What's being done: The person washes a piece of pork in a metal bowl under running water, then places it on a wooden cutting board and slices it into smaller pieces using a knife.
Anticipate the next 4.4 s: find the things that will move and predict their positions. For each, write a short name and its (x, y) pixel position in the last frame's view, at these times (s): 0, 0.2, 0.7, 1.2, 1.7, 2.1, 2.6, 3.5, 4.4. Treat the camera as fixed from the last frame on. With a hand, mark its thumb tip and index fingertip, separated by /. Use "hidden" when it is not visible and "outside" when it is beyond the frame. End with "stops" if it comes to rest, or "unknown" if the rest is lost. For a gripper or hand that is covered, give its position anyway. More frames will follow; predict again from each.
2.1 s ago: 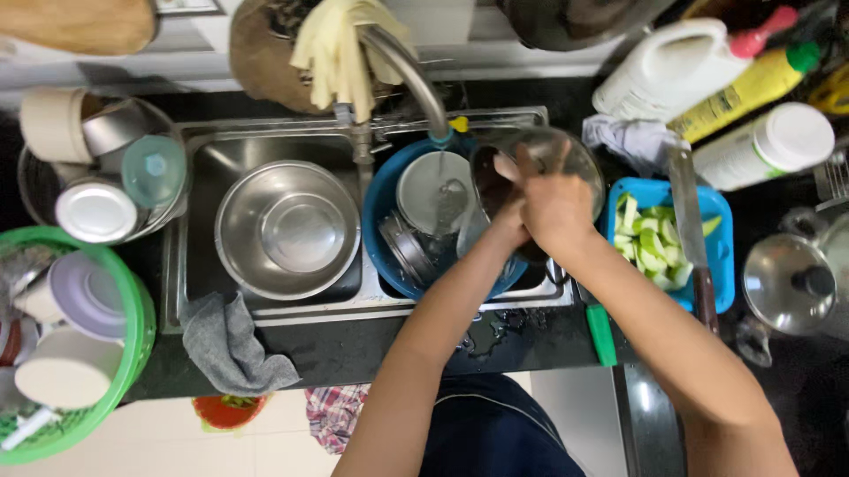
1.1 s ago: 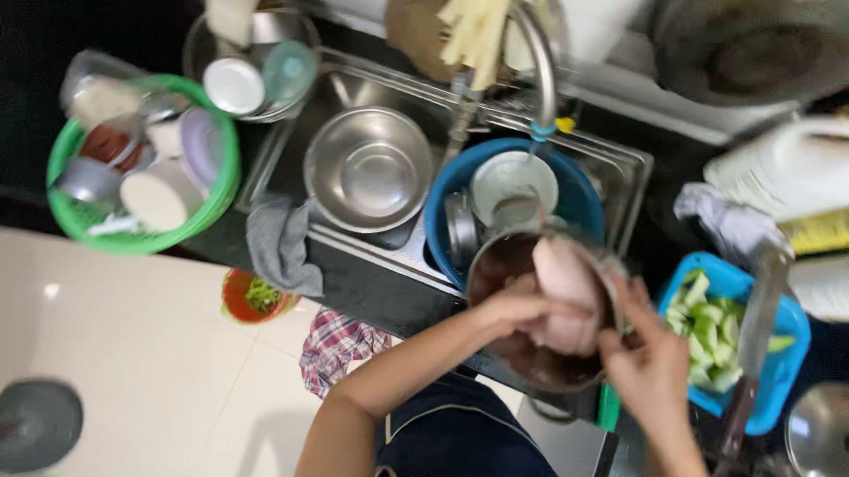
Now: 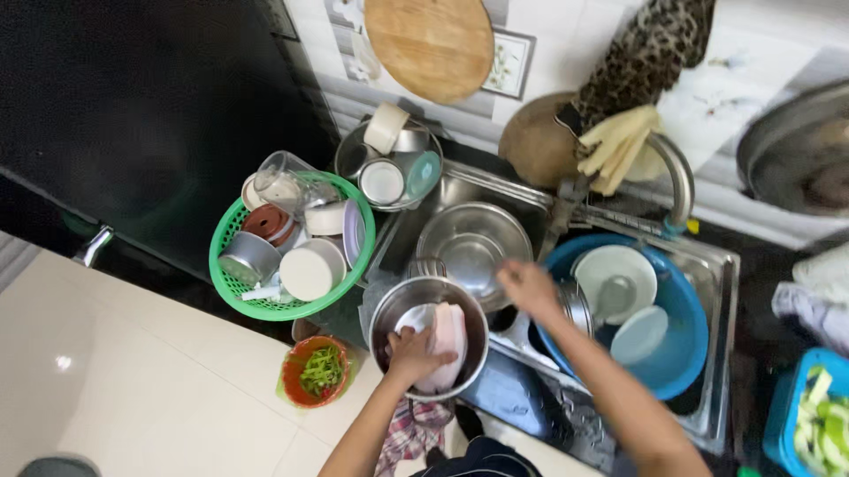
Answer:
steel pot with two handles: (428, 338) (432, 349) (438, 355) (445, 359) (444, 357) (439, 342) (452, 344) stops
dark round wooden cutting board: (547, 139) (547, 139) (538, 163) (532, 177) (494, 172) (534, 280) outside outside (684, 476)
large pale slab of pork: (444, 344) (449, 356) (455, 356) (462, 360) (462, 359) (460, 348) (469, 354) stops
left hand: (454, 359)/(433, 325) (457, 372)/(435, 333) (463, 374)/(437, 339) (473, 380)/(444, 335) (478, 378)/(445, 333) (470, 364)/(441, 319) (544, 465)/(556, 436) outside outside
right hand: (501, 273)/(505, 262) (529, 175)/(531, 153) (527, 150)/(517, 120) (533, 151)/(526, 147) (522, 170)/(504, 142) (572, 298)/(586, 250) outside outside outside

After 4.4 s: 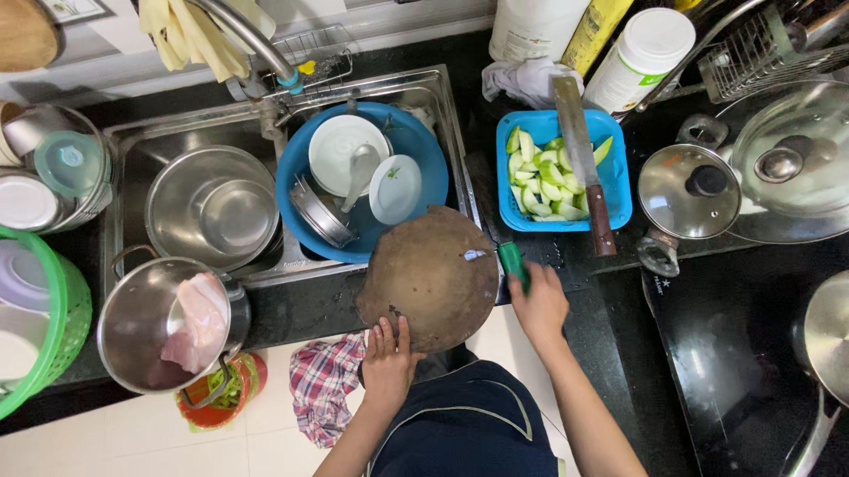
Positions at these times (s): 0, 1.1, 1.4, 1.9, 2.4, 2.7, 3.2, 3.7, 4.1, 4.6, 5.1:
green-handled knife: (501, 232) (437, 255) (439, 266) (428, 279) (431, 286) (435, 292) (460, 288) (431, 333) (419, 312) (403, 282) (410, 298)
small lean piece of pork: (179, 348) (179, 348) (184, 335) (200, 332) (181, 325) (157, 300) (411, 274) (410, 277) (409, 279) (405, 283) (404, 284)
left hand: (421, 355)/(400, 318) (217, 345)/(222, 339) (150, 334)/(144, 333) (182, 357)/(182, 316) (167, 340)/(144, 326) (136, 325)/(125, 301) (397, 284)/(399, 271) (406, 303)/(387, 259) (401, 301)/(391, 270) (395, 302)/(387, 276) (394, 299)/(389, 271)
right hand: (514, 281)/(527, 267) (429, 313)/(433, 310) (419, 318)/(420, 312) (401, 336)/(405, 325) (407, 340)/(412, 333) (414, 341)/(419, 340) (444, 354)/(449, 338) (432, 378)/(444, 350) (441, 379)/(444, 351) (420, 338)/(421, 317) (425, 349)/(432, 336)

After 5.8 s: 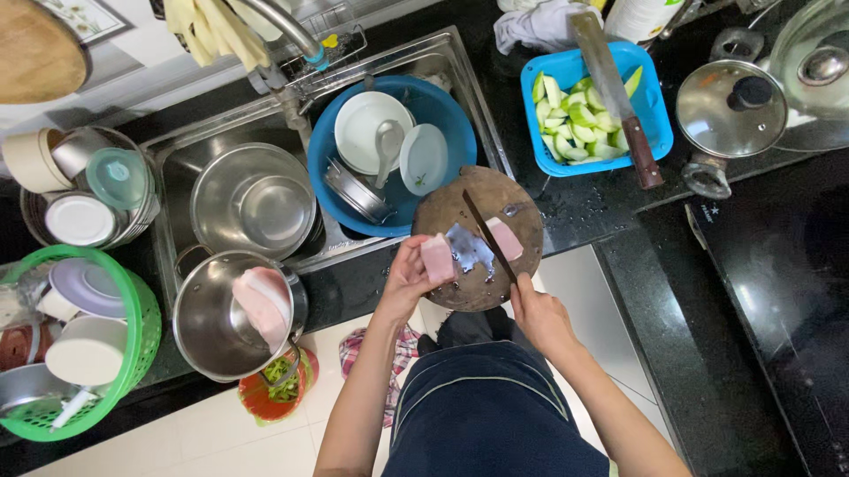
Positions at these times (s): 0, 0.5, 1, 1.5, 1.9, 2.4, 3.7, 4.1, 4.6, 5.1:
green-handled knife: (494, 244) (497, 260) (490, 257) (509, 264) (507, 292) (476, 272) (506, 260) (507, 275) (502, 265) (486, 272)
small lean piece of pork: (436, 258) (442, 282) (452, 295) (480, 268) (474, 272) (467, 272) (466, 272) (464, 276) (439, 279) (395, 300)
left hand: (444, 281)/(430, 241) (438, 287)/(439, 261) (443, 304)/(448, 275) (483, 273)/(464, 265) (474, 281)/(457, 273) (475, 281)/(457, 273) (467, 274)/(459, 262) (474, 296)/(452, 272) (438, 302)/(425, 293) (398, 319)/(391, 305)
right hand: (512, 291)/(522, 289) (480, 311)/(475, 293) (477, 302)/(480, 310) (539, 316)/(539, 292) (550, 334)/(542, 313) (511, 310)/(508, 293) (544, 300)/(551, 295) (555, 315)/(563, 312) (548, 305)/(551, 301) (527, 303)/(529, 297)

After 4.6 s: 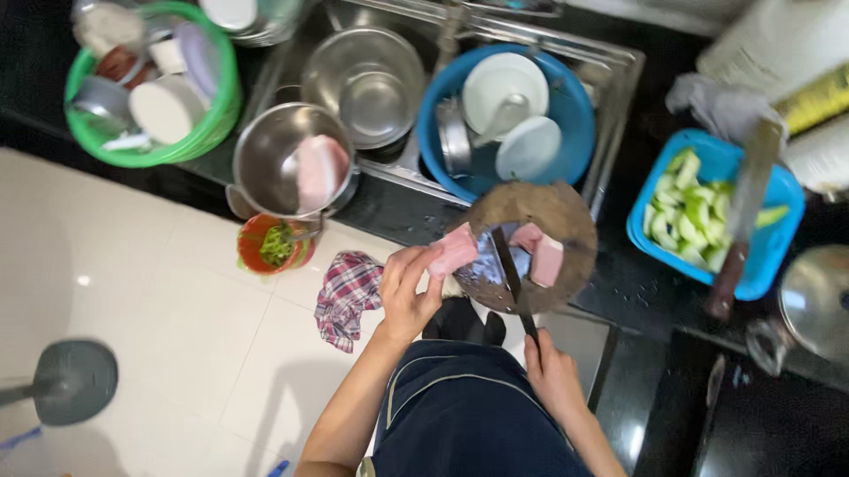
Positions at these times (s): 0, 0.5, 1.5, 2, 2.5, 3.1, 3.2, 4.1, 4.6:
green-handled knife: (513, 281) (496, 278) (506, 296) (500, 292) (481, 261) (497, 294) stops
small lean piece of pork: (454, 249) (406, 241) (473, 264) (470, 264) (466, 265) stops
left hand: (439, 267)/(435, 251) (397, 257)/(399, 242) (483, 259)/(481, 248) (481, 264)/(473, 257) (478, 260)/(470, 258) stops
right hand: (527, 341)/(532, 340) (511, 327)/(516, 324) (523, 352)/(531, 351) (536, 361)/(536, 349) (512, 320)/(511, 312) (531, 361)/(531, 352) (528, 354)/(527, 344) (520, 353)/(525, 347) (519, 350)/(522, 340)

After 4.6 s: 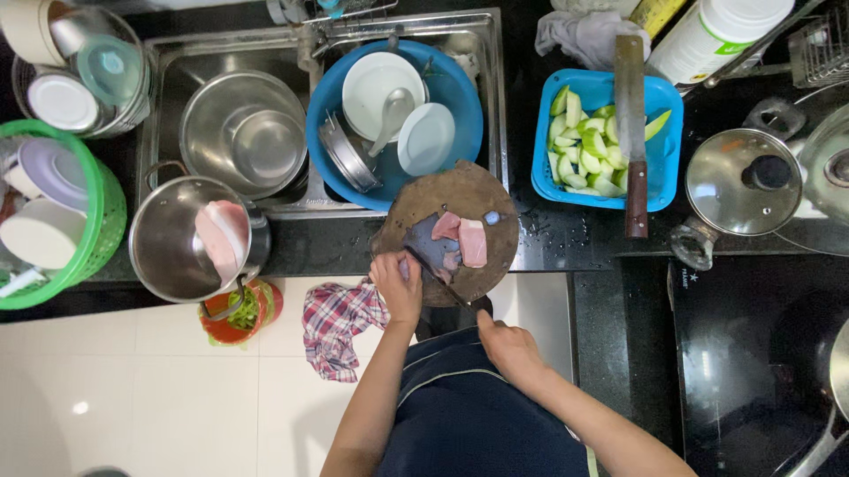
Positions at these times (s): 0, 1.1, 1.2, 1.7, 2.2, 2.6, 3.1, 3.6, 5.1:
green-handled knife: (444, 285) (455, 281) (448, 282) (421, 270) (449, 288) (420, 269) (445, 285) (418, 265) (435, 291)
left hand: (413, 259)/(404, 258) (416, 269)/(405, 257) (415, 274)/(407, 260) (414, 276)/(409, 271) (414, 275)/(405, 264) (415, 276)/(408, 272) (414, 277)/(405, 264) (414, 274)/(407, 268) (406, 278)/(403, 270)
right hand: (485, 330)/(485, 319) (484, 322)/(492, 318) (482, 330)/(488, 321) (463, 318)/(463, 307) (487, 336)/(492, 330) (459, 316)/(460, 304) (482, 334)/(487, 326) (455, 314)/(456, 302) (478, 337)/(480, 326)

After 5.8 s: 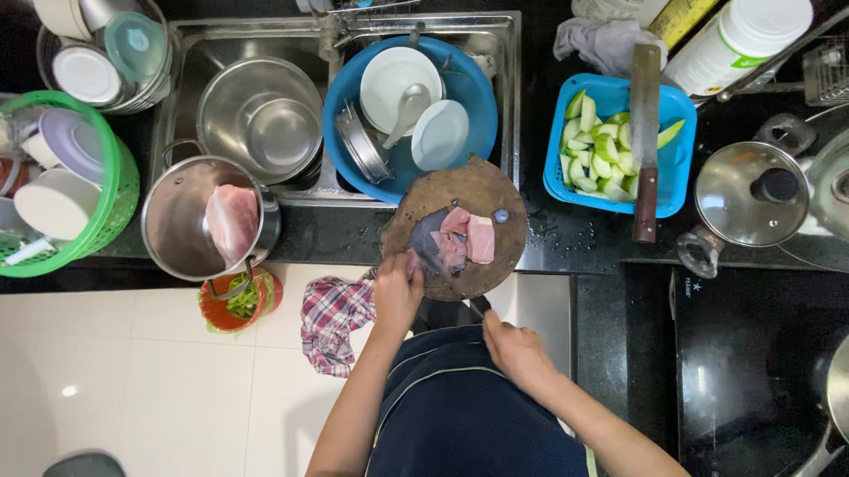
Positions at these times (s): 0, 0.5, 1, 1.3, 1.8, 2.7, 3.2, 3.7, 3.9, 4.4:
green-handled knife: (454, 288) (417, 258) (449, 290) (430, 276) (460, 284) (458, 286) (418, 271) (464, 287) (454, 271) (460, 284)
left hand: (416, 267)/(410, 257) (414, 268)/(410, 265) (414, 272)/(412, 264) (413, 270)/(410, 266) (417, 274)/(410, 260) (415, 273)/(408, 265) (413, 276)/(409, 274) (409, 270)/(404, 262) stops
right hand: (486, 330)/(493, 325) (453, 303)/(454, 292) (482, 335)/(487, 327) (468, 323)/(469, 312) (486, 327)/(492, 322) (486, 328)/(493, 323) (454, 313)/(454, 301) (496, 330)/(502, 325) (488, 323)/(496, 321) (487, 325)/(494, 322)

